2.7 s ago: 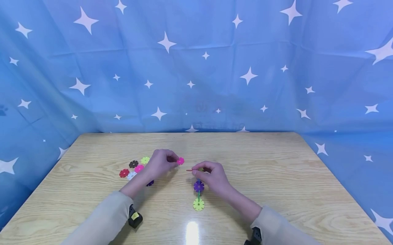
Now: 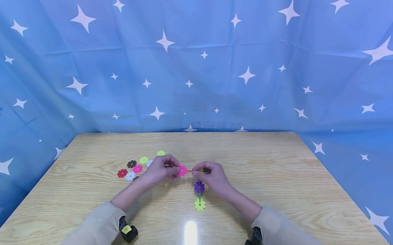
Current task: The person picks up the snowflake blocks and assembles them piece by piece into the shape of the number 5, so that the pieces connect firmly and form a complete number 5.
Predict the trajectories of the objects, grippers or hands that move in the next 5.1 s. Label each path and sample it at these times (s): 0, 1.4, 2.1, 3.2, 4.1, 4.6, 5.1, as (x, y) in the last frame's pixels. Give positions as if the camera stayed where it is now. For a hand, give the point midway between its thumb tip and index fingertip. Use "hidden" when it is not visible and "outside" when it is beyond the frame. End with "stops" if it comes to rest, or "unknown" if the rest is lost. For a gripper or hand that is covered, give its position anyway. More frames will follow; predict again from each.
multicolored snowflake block assembly: (200, 186) (199, 189) (201, 188) (202, 193) stops
pink snowflake block: (182, 171) (184, 173) (185, 173) (186, 176) stops
purple snowflake block: (170, 160) (170, 160) (170, 160) (170, 160) (169, 161) (170, 164) (167, 174)
left hand: (184, 169) (186, 172) (188, 172) (182, 172) (173, 161) (175, 165) (174, 174)
right hand: (197, 172) (197, 174) (197, 173) (191, 177) stops

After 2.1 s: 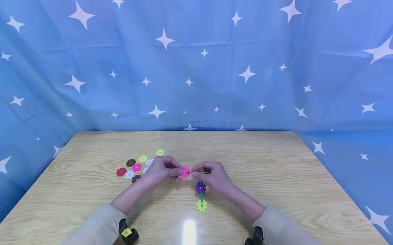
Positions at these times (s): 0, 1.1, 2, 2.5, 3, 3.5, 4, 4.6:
purple snowflake block: (170, 159) (170, 159) (169, 160) (169, 163) (167, 173) (173, 173) (177, 174) (178, 175)
left hand: (187, 171) (182, 171) (172, 160) (175, 164) (173, 173) (176, 172) (180, 174) (181, 176)
right hand: (197, 172) (191, 176) stops

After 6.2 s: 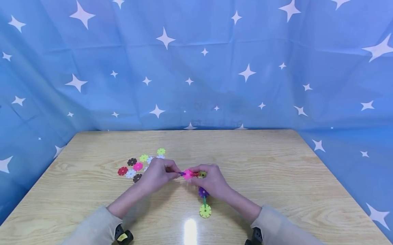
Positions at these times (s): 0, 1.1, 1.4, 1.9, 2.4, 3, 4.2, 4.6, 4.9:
purple snowflake block: hidden hidden hidden (150, 177) (150, 179) (153, 179) (172, 177) stops
left hand: (184, 176) (185, 179) (183, 177) (158, 178) (156, 181) (159, 181) (176, 175) stops

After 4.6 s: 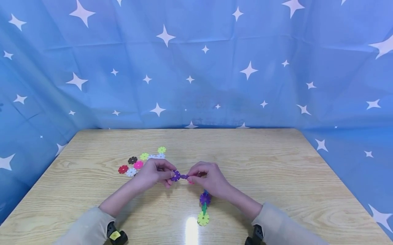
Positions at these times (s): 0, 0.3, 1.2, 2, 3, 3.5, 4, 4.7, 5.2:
multicolored snowflake block assembly: (205, 198) (205, 199) (200, 200) (202, 197) (199, 198) (194, 197) (195, 203) stops
pink snowflake block: hidden hidden hidden hidden (192, 171) (188, 184) (192, 189) (198, 184) (195, 186)
purple snowflake block: (184, 177) (183, 177) (180, 179) (182, 176) (186, 171) (185, 177) (190, 182) (197, 176) (195, 178)
purple snowflake block: (176, 176) (175, 176) (173, 179) (175, 177) (179, 170) (180, 171) (186, 174) (196, 168) (195, 170)
left hand: (179, 174) (179, 174) (176, 179) (178, 174) (182, 170) (182, 169) (184, 172) (152, 166) (158, 166)
right hand: (192, 178) (191, 179) (187, 180) (189, 177) (192, 174) (194, 171) (193, 172) (202, 168) (201, 169)

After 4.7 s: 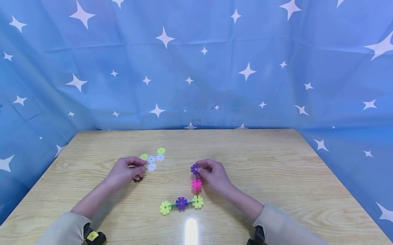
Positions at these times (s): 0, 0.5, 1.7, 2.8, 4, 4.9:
multicolored snowflake block assembly: (196, 199) (193, 201) (193, 201) (192, 202) (192, 203) (187, 208)
pink snowflake block: (197, 184) (195, 186) (195, 186) (193, 187) (193, 188) (189, 193)
purple snowflake block: (196, 177) (195, 179) (195, 179) (193, 179) (192, 180) (190, 184)
white snowflake block: (152, 167) (152, 166) (169, 169) (184, 172) stops
left hand: (151, 167) (157, 167) (174, 169) (187, 175) stops
right hand: (201, 168) (200, 170) (200, 169) (199, 169) (198, 170) (192, 172)

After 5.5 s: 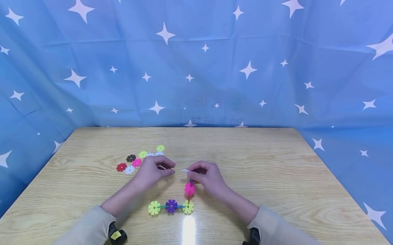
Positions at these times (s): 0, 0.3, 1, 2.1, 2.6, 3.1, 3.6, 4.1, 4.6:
white snowflake block: (150, 154) (150, 154) (150, 156) (170, 171) (179, 173) (178, 175) stops
left hand: (179, 169) (162, 159) (155, 157) (174, 169) (181, 172) (182, 173) (183, 173) stops

